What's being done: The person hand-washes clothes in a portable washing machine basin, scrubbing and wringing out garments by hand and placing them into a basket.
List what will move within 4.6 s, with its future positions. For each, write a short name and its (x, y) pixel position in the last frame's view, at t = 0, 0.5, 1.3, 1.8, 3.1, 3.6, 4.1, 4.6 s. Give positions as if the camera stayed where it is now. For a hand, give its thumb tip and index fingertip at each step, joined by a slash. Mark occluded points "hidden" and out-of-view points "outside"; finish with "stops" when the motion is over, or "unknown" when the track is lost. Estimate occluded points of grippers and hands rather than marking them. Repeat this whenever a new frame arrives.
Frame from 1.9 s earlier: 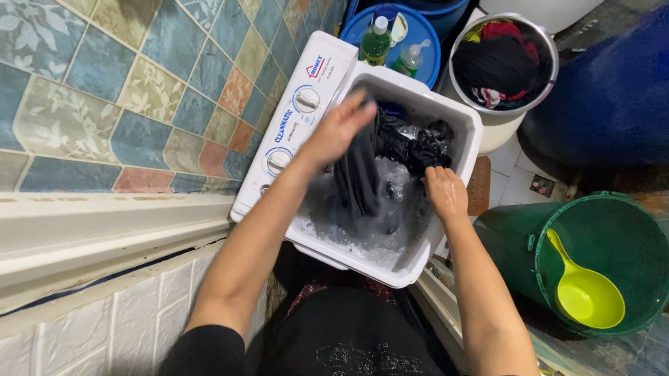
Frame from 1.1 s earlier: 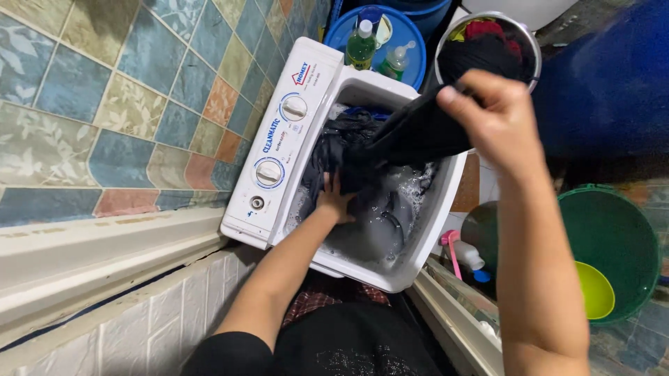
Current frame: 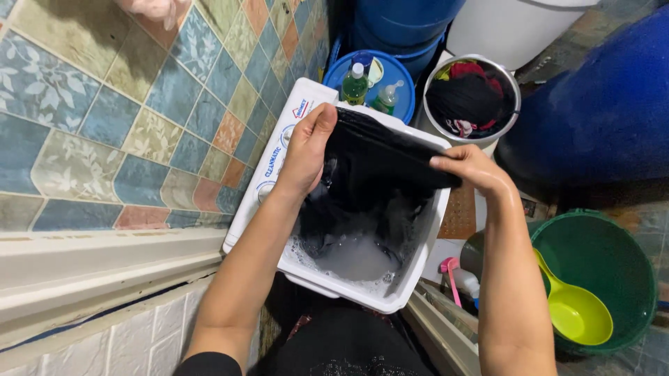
black T-shirt with white lettering and red heart: (378, 165) (369, 195) (370, 197) (371, 199) (384, 186) (463, 117) (380, 185) (374, 209)
left hand: (328, 107)/(344, 117) (364, 204)/(356, 172) (364, 176)/(362, 161) (401, 200)/(398, 180) (390, 177)/(381, 164) (375, 122)/(380, 130) (335, 170)/(332, 168) (347, 221)/(352, 207)
right hand: (432, 164)/(440, 173) (378, 202)/(378, 191) (372, 165)/(371, 153) (378, 173)/(373, 175) (397, 156)/(389, 161) (526, 145)/(507, 81) (421, 166)/(412, 167) (365, 215)/(372, 211)

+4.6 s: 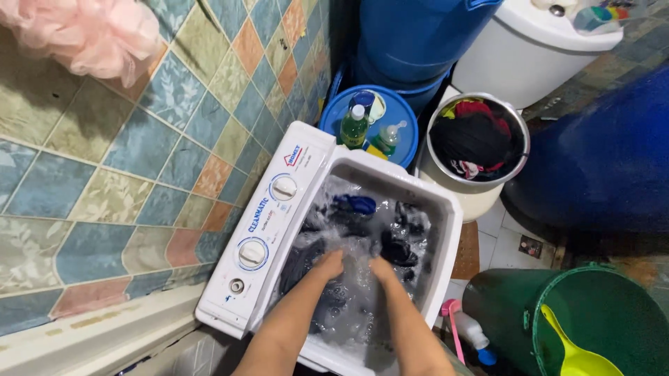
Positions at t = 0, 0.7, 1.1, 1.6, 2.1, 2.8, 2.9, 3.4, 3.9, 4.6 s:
black T-shirt with white lettering and red heart: (371, 251) (383, 245) (365, 252) (394, 235) (391, 256) (376, 229) (377, 229) (380, 241) (370, 244) (365, 251)
left hand: (341, 262)/(348, 246) (396, 239)/(395, 231) (383, 258)/(379, 249) (374, 198)/(366, 203) (381, 243)/(375, 222) (337, 212)/(336, 200) (336, 208)/(330, 193) (332, 198)/(330, 205) (333, 222)/(332, 211) (351, 233)/(349, 232)
right hand: (361, 257)/(369, 251) (381, 201)/(375, 203) (377, 217)/(371, 223) (405, 248)/(407, 220) (401, 232)/(404, 232) (412, 209)/(392, 201) (415, 202)/(396, 196) (465, 219)/(430, 206) (433, 230)/(420, 220) (352, 266)/(348, 257)

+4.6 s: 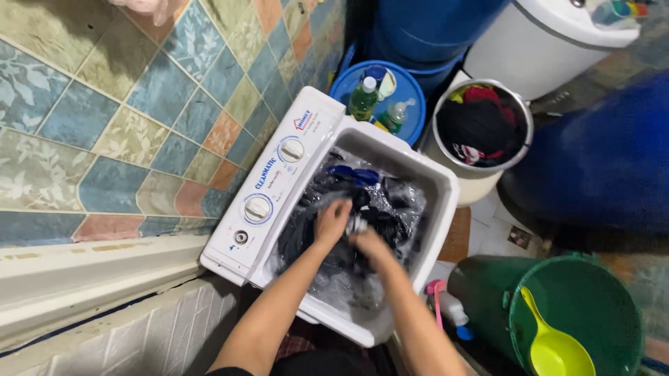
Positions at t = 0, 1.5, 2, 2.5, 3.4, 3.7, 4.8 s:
black T-shirt with white lettering and red heart: (361, 225) (367, 208) (375, 220) (403, 201) (388, 223) (402, 218) (371, 208)
left hand: (349, 207)/(347, 206) (355, 228)/(359, 203) (369, 211)/(365, 206) (350, 195)/(354, 188) (399, 208)/(391, 183) (464, 209)/(459, 191) (332, 176)/(324, 186)
right hand: (347, 238)/(344, 229) (365, 227)/(369, 219) (365, 236)/(371, 237) (475, 179)/(445, 169) (411, 208)/(408, 200) (360, 251)/(365, 220) (415, 195)/(412, 190)

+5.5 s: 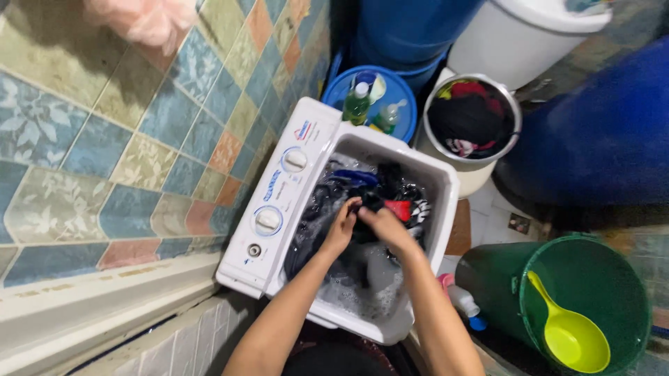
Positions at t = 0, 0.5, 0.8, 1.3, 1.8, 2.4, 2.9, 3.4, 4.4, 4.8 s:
black T-shirt with white lettering and red heart: (385, 214) (390, 211) (387, 217) (405, 198) (395, 193) (439, 195) (372, 233) (389, 213) (390, 203) (383, 212)
left hand: (359, 217)/(356, 202) (422, 215)/(413, 208) (421, 218)/(411, 218) (352, 122)/(353, 133) (408, 161)/(405, 131) (370, 192)/(366, 178) (398, 191)/(381, 201) (330, 188)/(325, 180) (368, 216)/(349, 182) (396, 229)/(395, 207)
right hand: (361, 213)/(363, 220) (406, 201)/(390, 201) (398, 187)/(391, 194) (480, 217)/(472, 177) (398, 231)/(409, 220) (502, 184)/(482, 164) (377, 201)/(370, 203) (432, 207)/(432, 203) (418, 194)/(413, 181) (403, 194)/(394, 194)

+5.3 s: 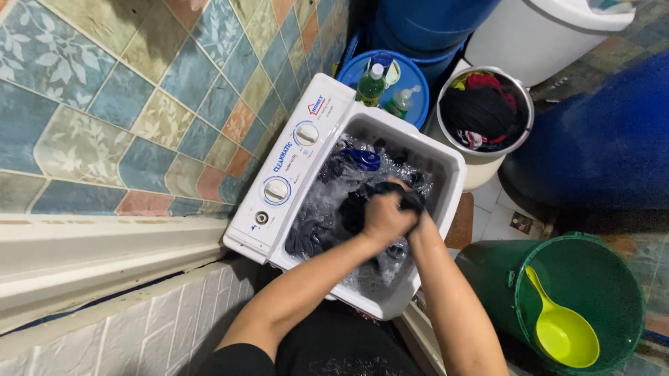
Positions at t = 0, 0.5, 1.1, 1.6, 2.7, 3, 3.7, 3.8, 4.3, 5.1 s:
black T-shirt with white lettering and red heart: (374, 204) (386, 196) (383, 206) (401, 185) (394, 190) (379, 198) (369, 174) (373, 177) (380, 183) (371, 185)
left hand: (412, 206)/(404, 198) (341, 205)/(353, 174) (377, 209)/(365, 191) (380, 197)/(371, 172) (343, 195)/(329, 191) (350, 207)/(347, 194) (360, 195)/(350, 185) (355, 194)/(352, 182) (349, 179)/(346, 170) (359, 188)/(349, 175)
right hand: (395, 184)/(391, 188) (415, 185)/(419, 184) (382, 203)/(383, 207) (445, 155)/(426, 154) (430, 160)/(413, 164) (382, 244)/(390, 236) (395, 161)/(386, 158) (395, 166)/(390, 161) (417, 155)/(414, 159) (402, 166)/(388, 165)

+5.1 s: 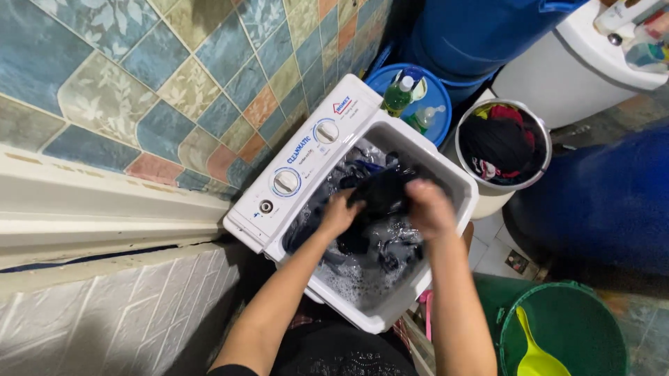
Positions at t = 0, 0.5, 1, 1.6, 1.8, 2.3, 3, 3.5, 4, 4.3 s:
black T-shirt with white lettering and red heart: (378, 201) (373, 204) (401, 195) (383, 212) (407, 191) (401, 209) (401, 217) (397, 205) (388, 200) (375, 207)
left hand: (365, 201)/(357, 187) (394, 175)/(386, 179) (397, 159)/(386, 157) (411, 188)/(399, 164) (386, 210)/(374, 178) (315, 172)/(325, 171) (350, 239)/(351, 220) (368, 218)/(363, 195) (414, 194)/(402, 189) (413, 203)/(402, 201)
right hand: (413, 188)/(399, 185) (384, 188)/(376, 190) (418, 200)/(409, 187) (388, 192)/(392, 192) (448, 170)/(421, 168) (508, 192)/(483, 185) (369, 236)/(383, 230) (439, 196)/(430, 190) (414, 197)/(399, 197) (404, 187)/(389, 188)

